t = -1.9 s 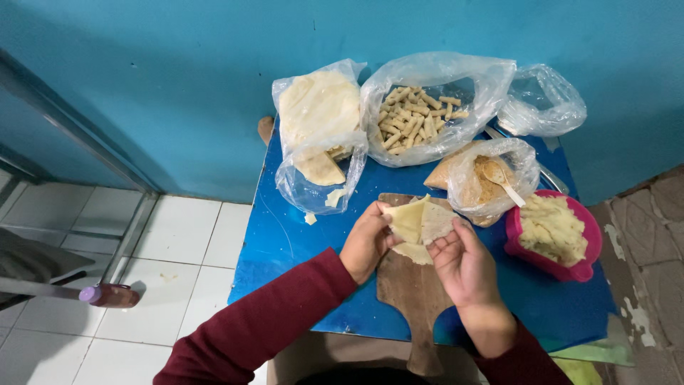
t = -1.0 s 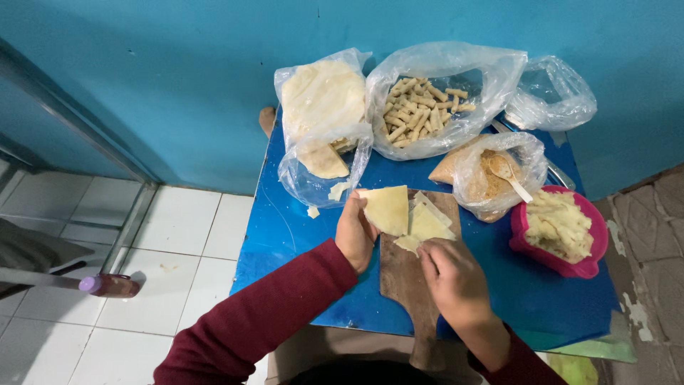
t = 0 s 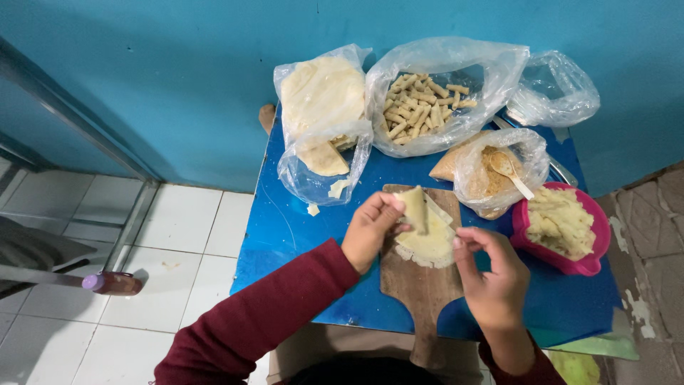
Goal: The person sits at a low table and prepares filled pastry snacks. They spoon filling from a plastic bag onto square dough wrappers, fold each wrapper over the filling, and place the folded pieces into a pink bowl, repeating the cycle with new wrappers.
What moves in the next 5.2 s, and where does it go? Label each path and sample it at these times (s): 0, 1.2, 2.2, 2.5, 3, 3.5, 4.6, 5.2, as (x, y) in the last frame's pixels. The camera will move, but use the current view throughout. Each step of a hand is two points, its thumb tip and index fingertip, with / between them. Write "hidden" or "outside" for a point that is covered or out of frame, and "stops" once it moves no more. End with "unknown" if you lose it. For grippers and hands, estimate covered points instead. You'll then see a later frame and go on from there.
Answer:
small stack of dough wrappers: (413, 209) (424, 230) (397, 210) (399, 211) (397, 210) (396, 212) (431, 227) (415, 226)
thin dough wrapper: hidden (442, 235) (421, 242) (422, 242) (424, 255) stops
left hand: (403, 199)/(407, 201) (426, 240)/(426, 220) (385, 201)/(383, 187) (386, 203)/(384, 188) (385, 202)/(383, 189) (384, 201)/(384, 188) (429, 238)/(434, 218) (406, 212)/(410, 204)
right hand: (452, 242)/(461, 230) (442, 241)/(443, 228) (424, 263)/(425, 252) (429, 249)/(432, 238) (438, 259)/(451, 253) (449, 257)/(458, 256) (440, 243)/(445, 236) (495, 243)/(489, 232)

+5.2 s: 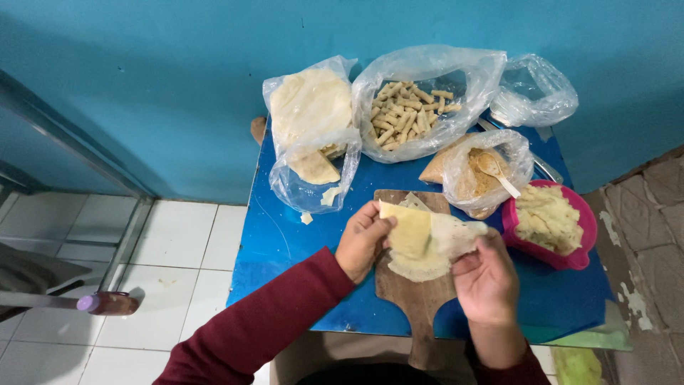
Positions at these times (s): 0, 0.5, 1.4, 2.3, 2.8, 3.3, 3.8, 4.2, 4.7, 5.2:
small stack of dough wrappers: (406, 228) (386, 216) (389, 217) (393, 219) (392, 215) (402, 283) (414, 311) (414, 309) (412, 312) (413, 315)
thin dough wrapper: (456, 235) (418, 255) (420, 257) (426, 267) stops
left hand: (396, 215)/(400, 206) (374, 203)/(377, 197) (376, 205)/(379, 200) (382, 205)/(385, 201) (385, 204)/(383, 201) (396, 282)/(388, 275) (415, 332)/(410, 321) (417, 329)/(411, 324) (413, 325)/(403, 323) (414, 328)/(402, 312)
right hand: (485, 241)/(478, 230) (430, 270)/(433, 262) (413, 288)/(421, 284) (440, 271)/(451, 273) (441, 272)/(453, 277) (425, 306)/(437, 291) (428, 326)/(427, 315) (424, 326)/(428, 315) (427, 331)/(425, 320) (429, 319)/(422, 310)

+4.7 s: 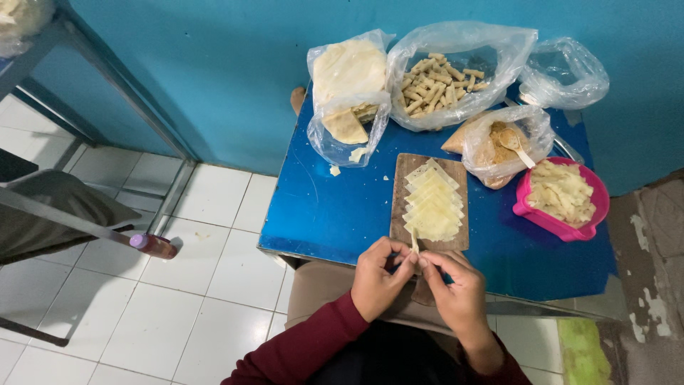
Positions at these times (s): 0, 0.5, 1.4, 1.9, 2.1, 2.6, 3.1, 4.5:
small stack of dough wrappers: (414, 245) (415, 249) (412, 253) (413, 261) (411, 262) (404, 246) (376, 239) (403, 252)
thin dough wrapper: hidden hidden hidden hidden (424, 257) (439, 244) (493, 225) (435, 230)
left hand: (414, 256)/(405, 254) (414, 258)/(406, 245) (408, 252)/(409, 250) (418, 259)/(408, 249) (406, 252)/(406, 251) (378, 234)/(400, 229) (356, 227)/(372, 222) (402, 260)/(402, 254)
right hand: (425, 262)/(424, 252) (429, 254)/(424, 248) (415, 267)/(420, 255) (424, 262)/(429, 253) (424, 264)/(427, 255) (462, 240)/(457, 241) (510, 225)/(510, 221) (411, 264)/(415, 250)

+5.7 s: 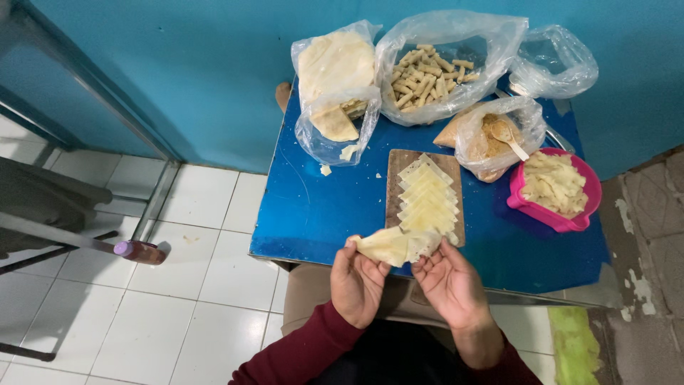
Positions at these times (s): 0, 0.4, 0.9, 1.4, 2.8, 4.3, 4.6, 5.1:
small stack of dough wrappers: (383, 246) (383, 247) (428, 233) (434, 236) (425, 241) (362, 152) (349, 149) (351, 152)
left hand: (349, 238)/(362, 236) (381, 239)/(372, 238) (421, 243)/(408, 201) (426, 246)/(423, 212) (421, 232)/(420, 229) (370, 145)/(377, 136) (349, 137)/(356, 129) (420, 189)/(414, 167)
right hand: (444, 230)/(429, 223) (481, 238)/(462, 249) (445, 235)/(448, 226) (442, 235)/(449, 229) (432, 247)/(437, 216) (525, 221)/(543, 193) (532, 227)/(541, 206) (532, 220)/(539, 207)

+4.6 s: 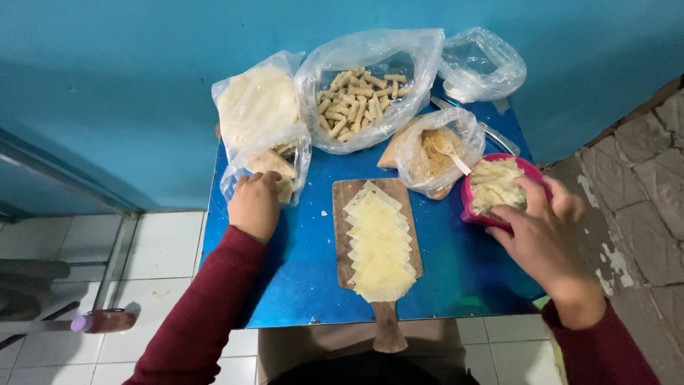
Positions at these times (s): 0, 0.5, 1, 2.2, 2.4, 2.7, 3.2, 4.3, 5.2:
left hand: (278, 174)/(285, 165) (363, 218)/(354, 194) (401, 294)/(371, 209) (396, 294)/(369, 215) (396, 293)/(368, 213) (398, 289)/(369, 208) stops
right hand: (490, 233)/(494, 209) (488, 225)/(492, 211) (450, 252)/(445, 227) (412, 232)/(375, 221) (417, 210)/(383, 197) (420, 208)/(377, 196) (421, 204)/(389, 183) (415, 195)/(382, 180) (439, 218)/(408, 198)

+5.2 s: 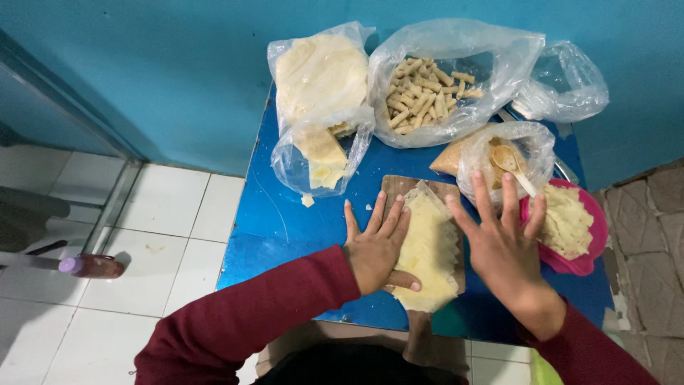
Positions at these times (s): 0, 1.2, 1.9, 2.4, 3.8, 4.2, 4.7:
left hand: (427, 293)/(407, 204) (424, 296)/(405, 208) outside/(379, 350) (315, 354)/(301, 352) (315, 364)/(310, 352) (305, 353)/(303, 338) (278, 336)/(274, 314)
right hand: (477, 228)/(448, 201) (463, 261)/(419, 252) (508, 256)/(487, 232) (529, 275)/(544, 253) (553, 284)/(568, 259) (542, 277)/(554, 260) (523, 197)/(536, 182)

